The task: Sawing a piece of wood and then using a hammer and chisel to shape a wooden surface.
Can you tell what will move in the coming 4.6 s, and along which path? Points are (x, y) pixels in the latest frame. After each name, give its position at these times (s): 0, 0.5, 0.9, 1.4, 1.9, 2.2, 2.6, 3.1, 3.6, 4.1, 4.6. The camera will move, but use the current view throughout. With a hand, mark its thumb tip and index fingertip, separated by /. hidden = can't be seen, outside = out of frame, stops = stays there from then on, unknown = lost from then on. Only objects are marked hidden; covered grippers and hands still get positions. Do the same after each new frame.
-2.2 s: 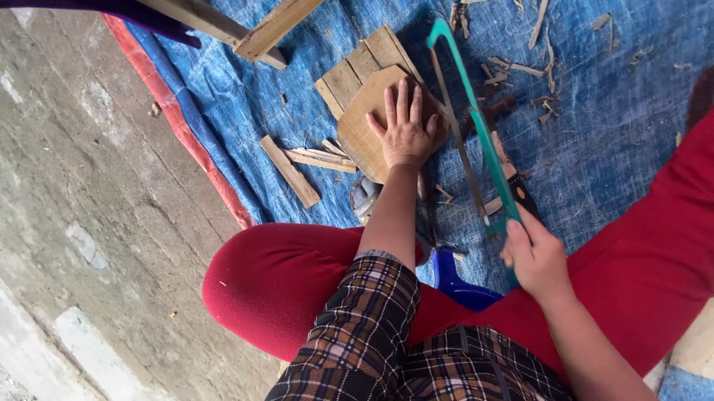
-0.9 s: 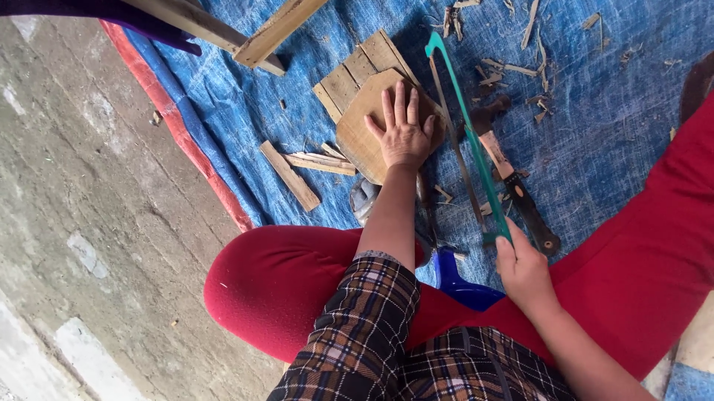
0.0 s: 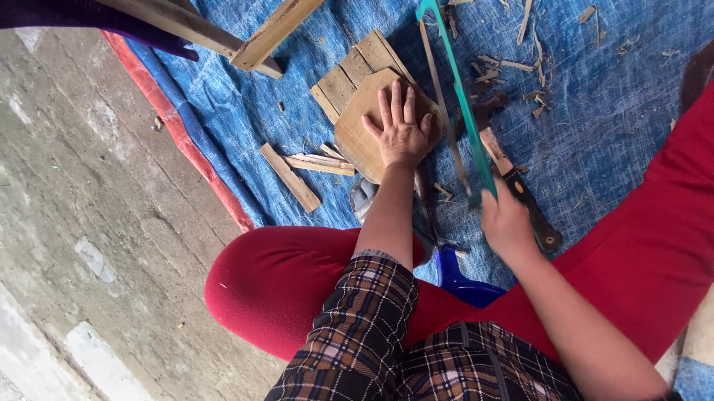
green hacksaw: (463, 106) (474, 132) (460, 82) (473, 136) (460, 81) (474, 141) (463, 73) (471, 132) (469, 132) (466, 76) (468, 107)
left hand: (430, 117)/(410, 88) (429, 117)/(408, 88) (428, 117)/(407, 86) (429, 115)/(408, 85) (428, 116)/(407, 87) (428, 115)/(405, 85) (438, 137)/(409, 85) (427, 148)/(411, 88) (425, 141)/(409, 85) (419, 145)/(410, 82) (420, 146)/(412, 83)
right hand: (482, 196)/(482, 181) (498, 230)/(494, 218) (473, 150)/(475, 142) (493, 236)/(486, 229) (471, 154)/(471, 150) (497, 236)/(491, 234) (477, 144)/(478, 147) (490, 223)/(491, 222) (485, 230)/(487, 229) (469, 146)/(472, 154) (478, 193)/(486, 189)

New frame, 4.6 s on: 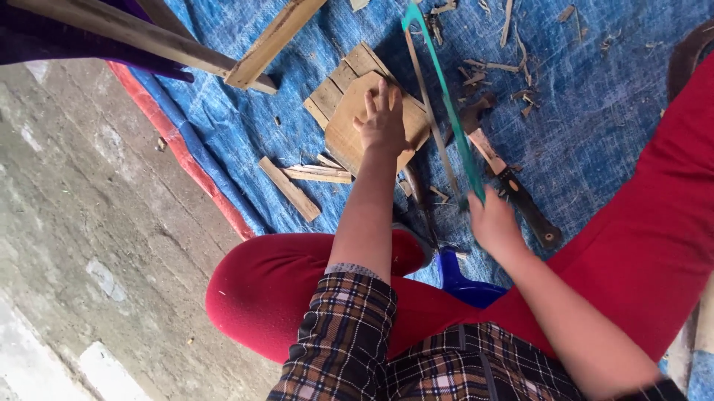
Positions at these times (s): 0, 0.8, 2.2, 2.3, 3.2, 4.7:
green hacksaw: (451, 111) (451, 97) (457, 129) (451, 112) (444, 97) (464, 140)
right hand: (466, 195)/(475, 190) (465, 172)/(468, 178) (481, 218)/(484, 215) (473, 197)/(482, 192) (469, 173)/(472, 171) (490, 228)/(499, 221)

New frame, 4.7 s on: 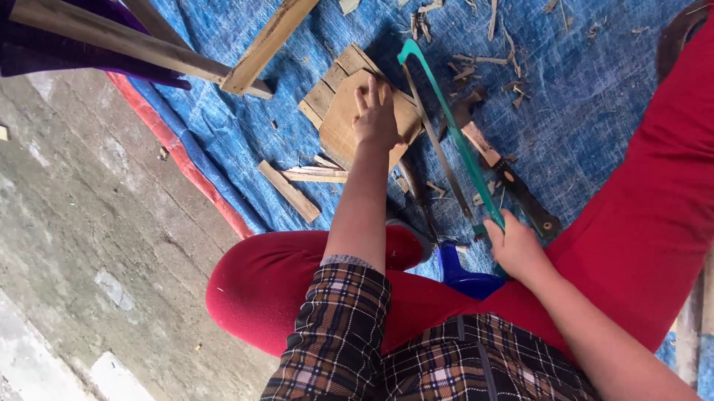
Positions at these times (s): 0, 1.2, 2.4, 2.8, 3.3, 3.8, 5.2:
green hacksaw: (457, 137) (471, 125) (459, 135) (437, 95) (452, 125) (429, 78) (452, 131)
left hand: (401, 147)/(384, 86) (400, 147)/(397, 87) stops
right hand: (487, 221)/(497, 216) (501, 218)/(494, 220) (495, 221)/(491, 231) (471, 165)/(462, 180) (491, 209)/(480, 219) (455, 135)/(451, 155) (491, 218)/(482, 224)

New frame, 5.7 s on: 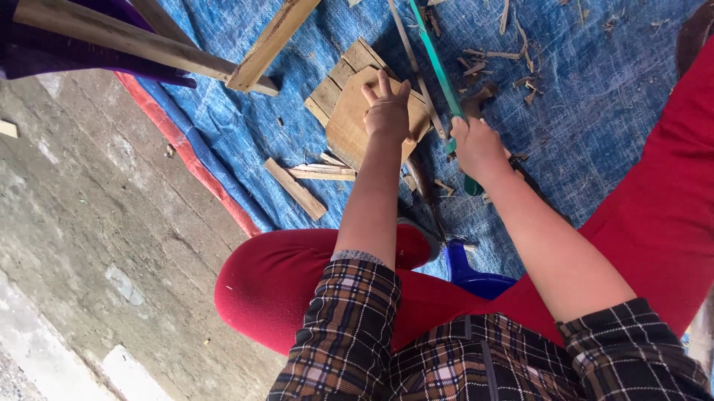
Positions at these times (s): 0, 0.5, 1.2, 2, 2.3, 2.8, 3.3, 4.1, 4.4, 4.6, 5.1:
green hacksaw: (436, 61) (465, 133) (453, 94) (440, 71) (455, 119) (438, 69) (451, 109) (456, 116) (436, 79) (428, 60) (463, 121)
left hand: (408, 144)/(405, 81) (407, 143)/(406, 82) (411, 141)/(408, 78) (409, 144)/(406, 81) (408, 144)/(406, 80) (408, 143)/(405, 80) (408, 139)/(399, 74) (408, 139)/(396, 76) (408, 138)/(397, 75) (407, 138)/(396, 74) (408, 136)/(388, 73)
right hand: (460, 121)/(456, 138) (505, 221)/(494, 229) (480, 169)/(474, 181) (464, 133)/(463, 150) (489, 210)/(485, 212) (459, 129)/(456, 140) (486, 200)/(491, 206) (494, 207)/(497, 204) (467, 153)/(473, 163) (449, 115)/(457, 128) (507, 210)/(501, 216)

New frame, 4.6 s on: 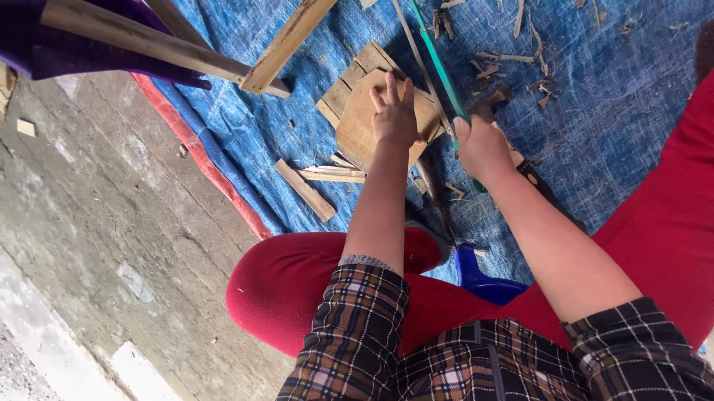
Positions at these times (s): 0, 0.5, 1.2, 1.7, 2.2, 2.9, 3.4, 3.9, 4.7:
green hacksaw: (440, 67) (473, 128) (452, 88) (450, 82) (480, 70) (465, 107) (465, 112) (443, 75) (463, 112)
right hand: (460, 121)/(468, 134) (517, 217)/(510, 223) (487, 165)/(482, 182) (482, 159)/(486, 172) (504, 143)/(489, 157) (502, 195)/(493, 203) (503, 196)/(491, 208) (471, 140)/(471, 160) (501, 195)/(497, 209)

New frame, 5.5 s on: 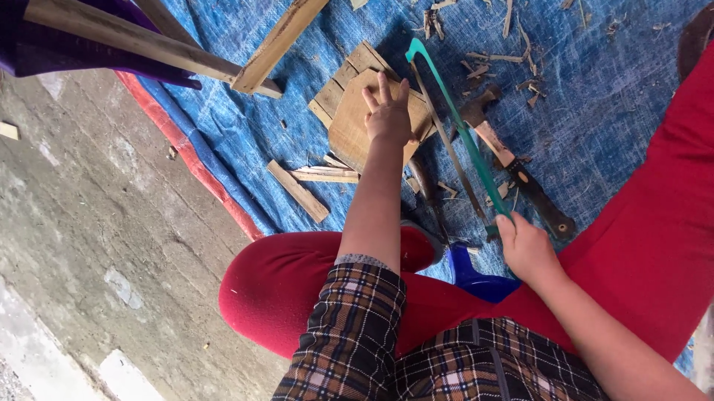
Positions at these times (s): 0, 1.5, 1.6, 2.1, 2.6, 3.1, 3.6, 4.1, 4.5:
green hacksaw: (463, 131) (435, 59) (438, 68) (451, 113) (435, 75) (470, 152) (497, 156) (555, 118) (580, 64)
roughly octagonal wooden board: (378, 120) (378, 119) (379, 119) (376, 118) (376, 118) (373, 119) (363, 114) (444, 118) (489, 192)
left hand: (409, 144)/(405, 82) (407, 142)/(405, 80) (408, 143)/(406, 80) (406, 142)/(404, 80) (406, 142)/(403, 79) (419, 152)/(391, 90) (392, 126)/(376, 94) (387, 97)/(397, 85) (475, 128)/(495, 108)
right hand: (502, 221)/(503, 224) (461, 121)/(459, 139) (467, 132)/(468, 151) (494, 193)/(491, 208) (469, 140)/(464, 158) (496, 213)/(500, 214) (513, 203)/(502, 206) (521, 154)/(537, 146) (570, 138)/(560, 128)

